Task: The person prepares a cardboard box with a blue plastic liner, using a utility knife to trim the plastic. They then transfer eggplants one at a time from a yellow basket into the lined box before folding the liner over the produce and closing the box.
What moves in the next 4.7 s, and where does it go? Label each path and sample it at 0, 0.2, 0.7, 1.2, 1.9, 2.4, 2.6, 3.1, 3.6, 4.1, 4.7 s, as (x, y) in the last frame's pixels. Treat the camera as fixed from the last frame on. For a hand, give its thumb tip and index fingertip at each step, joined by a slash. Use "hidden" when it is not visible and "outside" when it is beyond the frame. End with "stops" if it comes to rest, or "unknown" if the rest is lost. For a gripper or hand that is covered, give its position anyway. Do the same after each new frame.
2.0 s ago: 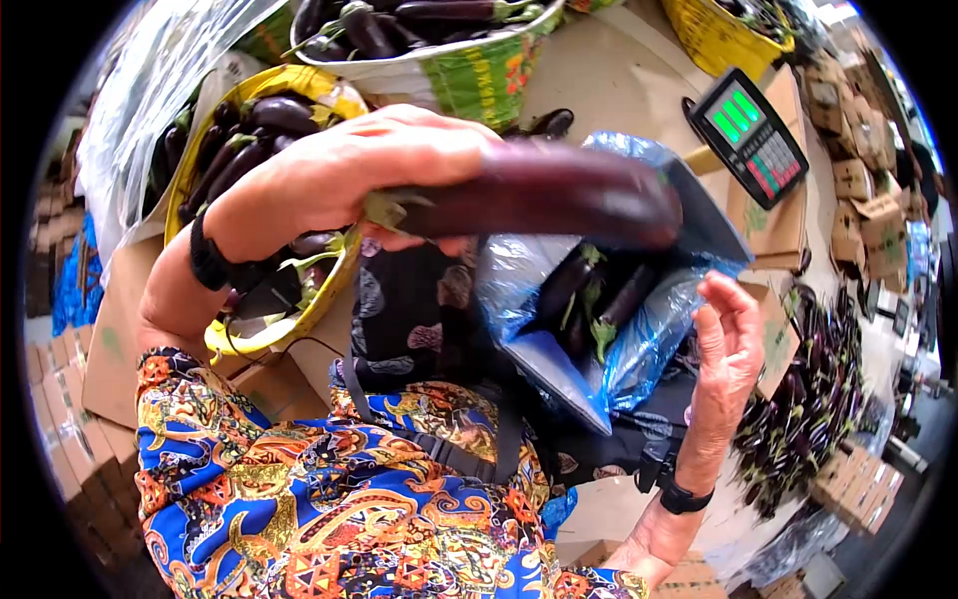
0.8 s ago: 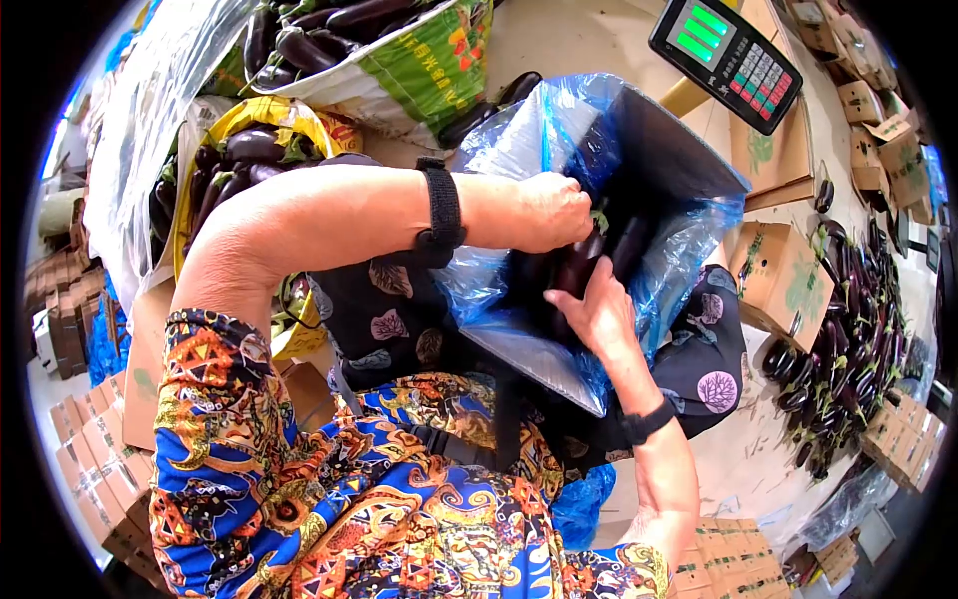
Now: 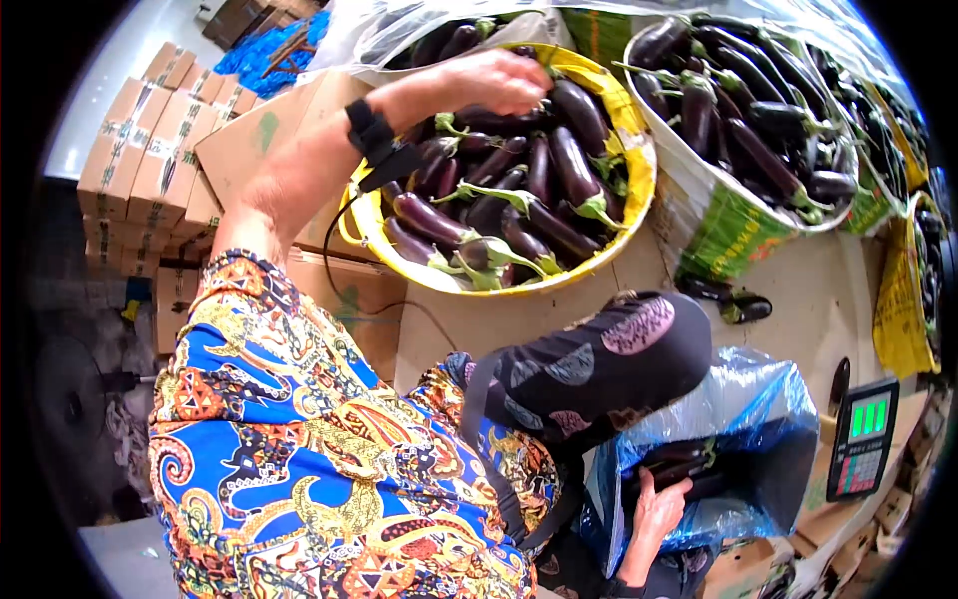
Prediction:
dark eggplant with long stem: (431, 162) (429, 153) (422, 131) (806, 367) (775, 488) hidden hidden hidden hidden hidden hidden
large curved eggplant: (434, 222) (434, 222) (434, 222) (434, 222) (434, 222) (434, 222) (434, 222) (434, 222) (434, 222) (468, 251) (465, 143)
left hand: (541, 102)/(547, 98) (448, 153)/(442, 133) (424, 98)/(448, 104) (817, 366)/(837, 322) (761, 496)/(781, 512) (726, 441)/(732, 458) (728, 440)/(732, 443) (816, 391)/(833, 383) (441, 211)/(464, 184) (470, 272)/(497, 243) (420, 83)/(460, 92)
right hand: (644, 470)/(682, 482) (644, 479)/(686, 477) (651, 490)/(680, 482) (655, 495)/(694, 481) (733, 573)/(748, 576) (684, 501)/(710, 493) (676, 491)/(698, 484) (668, 496)/(685, 487) (669, 497)/(693, 482) (663, 497)/(683, 479) (667, 498)/(684, 479)

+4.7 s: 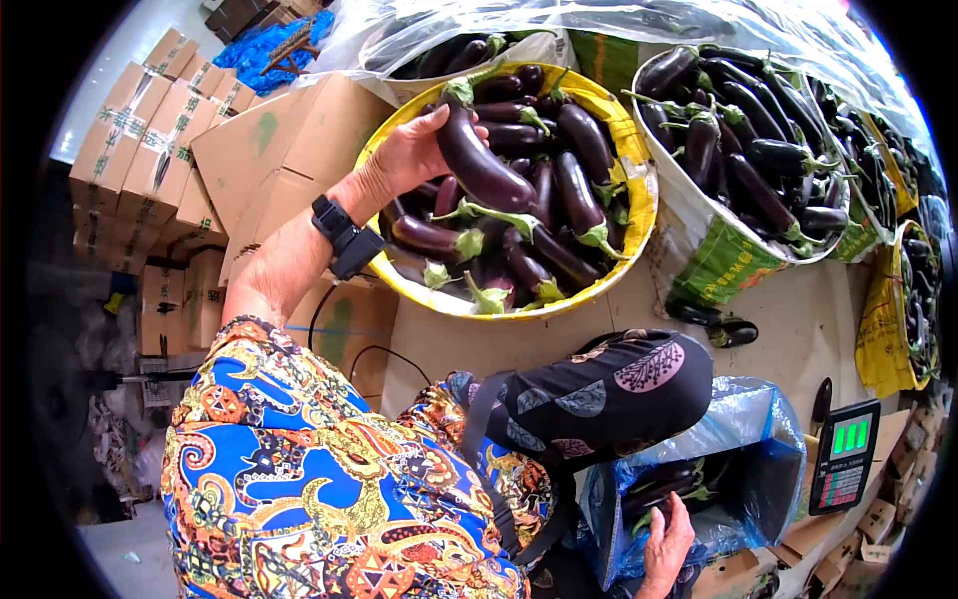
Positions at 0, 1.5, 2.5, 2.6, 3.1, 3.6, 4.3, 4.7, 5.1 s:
large curved eggplant: (479, 165) (718, 525) (726, 514) (711, 484) (721, 470) (715, 471) (711, 483) stops
left hand: (442, 104)/(477, 117) (746, 521)/(774, 484) (650, 538)/(680, 556) (641, 528)/(668, 544) (637, 503)/(686, 509) (628, 258)/(673, 225) (584, 249)/(620, 232) (422, 165)/(430, 155) (419, 228)/(443, 209)
right hand: (656, 514)/(673, 496) (637, 574)/(652, 568) (726, 501)/(725, 483) (727, 478)/(725, 467) (712, 464)/(734, 471) (690, 466)/(729, 476) (745, 572)/(760, 586) (669, 519)/(688, 503) (650, 507)/(665, 491)

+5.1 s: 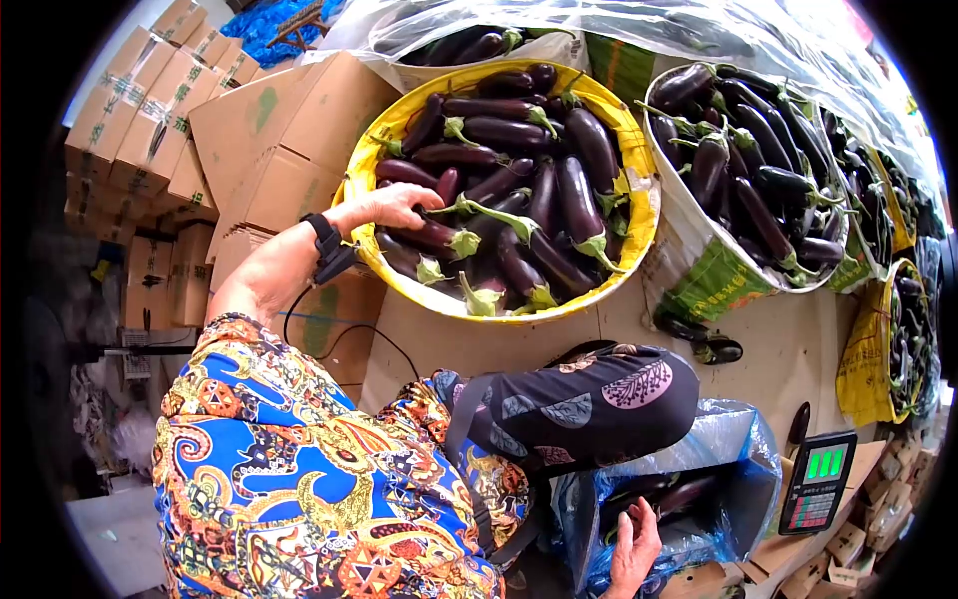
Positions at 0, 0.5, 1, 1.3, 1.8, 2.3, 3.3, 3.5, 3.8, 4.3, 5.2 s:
plump eggplant with green cap: (427, 235) (445, 226) (481, 242) stops
slender reddish-purple eggplant: (446, 186) (446, 186) (447, 190) (434, 155) (564, 310) (595, 403) (638, 390) (650, 407) (667, 438) (693, 525) hidden
glossy purple eggplant: (407, 174) (407, 174) (407, 174) (407, 174) (407, 174) (420, 178) (600, 341) (614, 369) (629, 402) (682, 492) (666, 558)
left hand: (416, 222)/(442, 204) (449, 250)/(476, 219) (457, 198)/(441, 182) (428, 140)/(440, 131) (551, 267)/(594, 245) (408, 175)/(410, 151) (554, 352)/(597, 319) (581, 394)/(616, 350) (578, 441)/(618, 370) (613, 541)/(679, 466) (638, 584)/(663, 544)
right hand: (627, 517)/(642, 501) (626, 525)/(638, 509) (617, 519)/(630, 505) (625, 513)/(637, 495) (607, 463)/(624, 416) (575, 448)/(577, 415) (585, 427)/(620, 381) (582, 428)/(628, 384) (592, 454)/(632, 408) (624, 531)/(658, 492) outside/(694, 592)

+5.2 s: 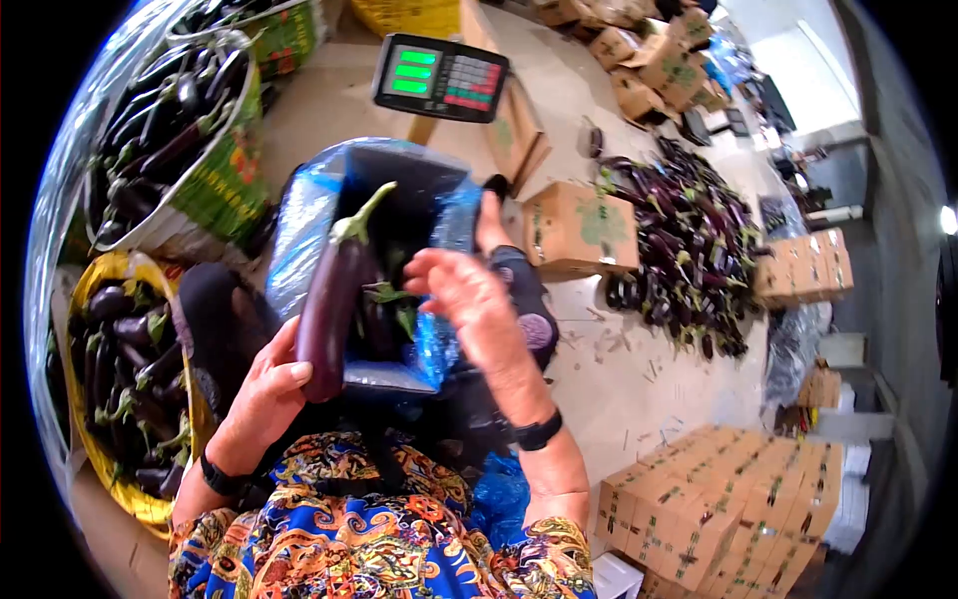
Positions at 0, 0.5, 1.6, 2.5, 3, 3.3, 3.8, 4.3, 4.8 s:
glossy purple eggplant: (332, 311) (307, 326) (364, 287) (351, 300) (336, 299) (340, 302) (343, 292) stops
long reddish eggplant with long stem: (88, 383) (88, 383) (87, 372) (108, 381) (107, 374) (103, 367) (92, 350) (218, 328) (264, 321)
blackish eggplant with long stem: (167, 360) (167, 360) (167, 360) (167, 360) (167, 360) (167, 360) (162, 366) (157, 372) (151, 379)
left hand: (306, 365)/(325, 312) (242, 416)/(218, 372) (93, 371)/(86, 384) (91, 365)/(100, 375) (110, 376)/(97, 372) (119, 386)/(115, 380) (112, 392)/(126, 364) (161, 362)/(152, 354) (144, 408)/(137, 385)
right hand: (450, 263)/(429, 255) (338, 278)/(322, 272) (371, 260)/(379, 256) (352, 277)/(359, 271) (336, 278)/(346, 276) (344, 298)/(350, 271) (269, 305)/(287, 264) (210, 305)/(214, 302) (272, 275)/(252, 290)

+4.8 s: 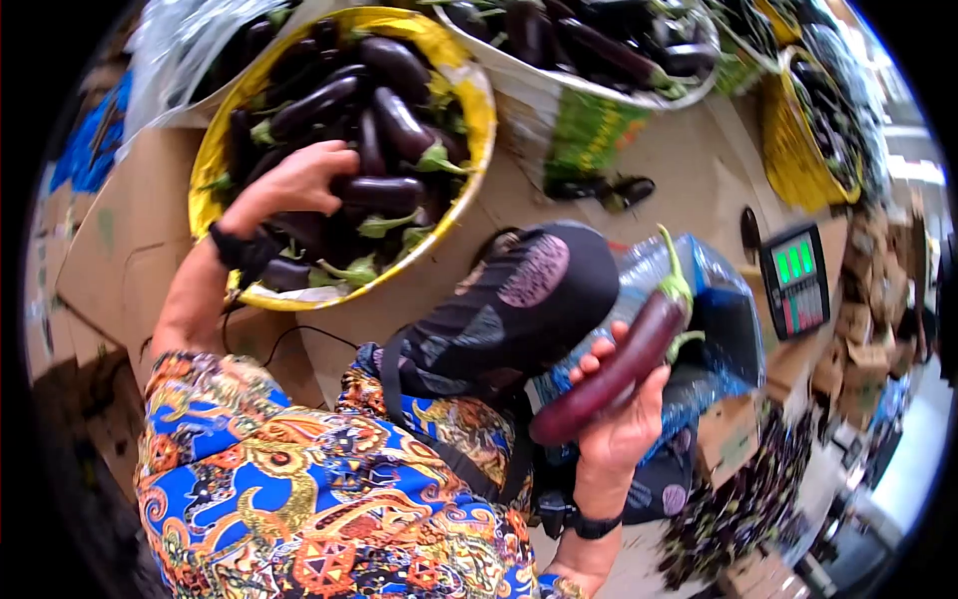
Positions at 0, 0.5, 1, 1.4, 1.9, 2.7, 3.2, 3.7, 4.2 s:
long reddish eggplant with long stem: (617, 374) (606, 364) (604, 380) (648, 419) hidden hidden hidden hidden hidden
blackish eggplant with long stem: (377, 192) (431, 110) (484, 216) (436, 162) (435, 178) (330, 250) stops
large long purple eggplant: (361, 143) (361, 143) (361, 143) (361, 143) (361, 143) (361, 143) (383, 158) (330, 117) (368, 125)
left hand: (333, 199)/(350, 173) (377, 147)/(384, 89) (458, 235)/(476, 249) (411, 178)/(426, 187) (416, 201)/(424, 187) (320, 152)/(323, 146) (385, 139)/(347, 126) (319, 123)/(329, 115) (347, 188)/(356, 105)
right hand: (672, 370)/(623, 325) (647, 369)/(618, 324) (636, 391)/(611, 340) (665, 432)/(648, 390) (796, 474)/(796, 453) (579, 374)/(584, 348) (557, 369)/(561, 352) (573, 385)/(581, 357) (480, 336)/(504, 259)

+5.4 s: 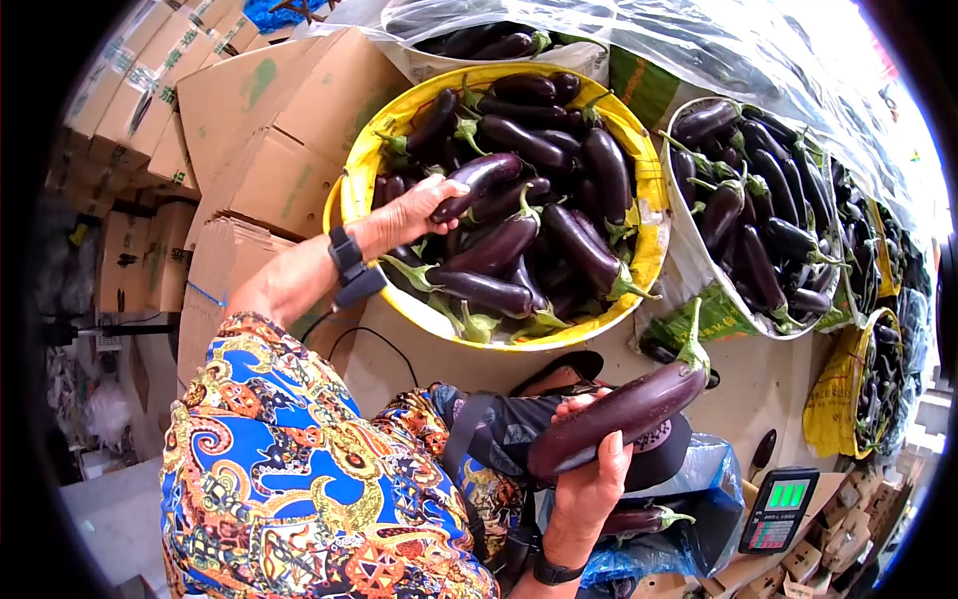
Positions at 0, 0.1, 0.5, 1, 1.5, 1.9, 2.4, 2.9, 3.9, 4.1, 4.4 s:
glossy purple eggplant: (632, 521) (632, 521) (632, 521) (632, 521) (632, 521) (632, 521) (632, 521) (628, 531) (660, 561) (651, 542) (654, 541)
large long purple eggplant: (621, 416) (620, 418) (608, 401) (613, 399) (656, 461) (681, 565) (650, 550) (714, 517) (674, 511) (667, 508) (666, 514)
curved purple eggplant: (476, 183) (491, 176) (572, 276) (602, 352) (659, 361) (676, 378) stops
left hand: (466, 192)/(460, 192) (476, 206)/(471, 196) (524, 307)/(557, 300) (546, 413)/(570, 336) (559, 388)/(591, 325) (582, 340)/(625, 303) (643, 507)/(683, 523) (693, 530)/(689, 505) (662, 515)/(656, 507) (653, 515)/(652, 499) (649, 523)/(649, 504)
right hand: (615, 435)/(607, 391) (610, 435)/(606, 390) (599, 414)/(596, 369) (594, 414)/(610, 370) (629, 488)/(651, 436) (679, 589)/(685, 554) (656, 557)/(655, 537) (661, 540)/(661, 538) (643, 570)/(663, 567) (608, 553)/(622, 538) (601, 546)/(613, 539)

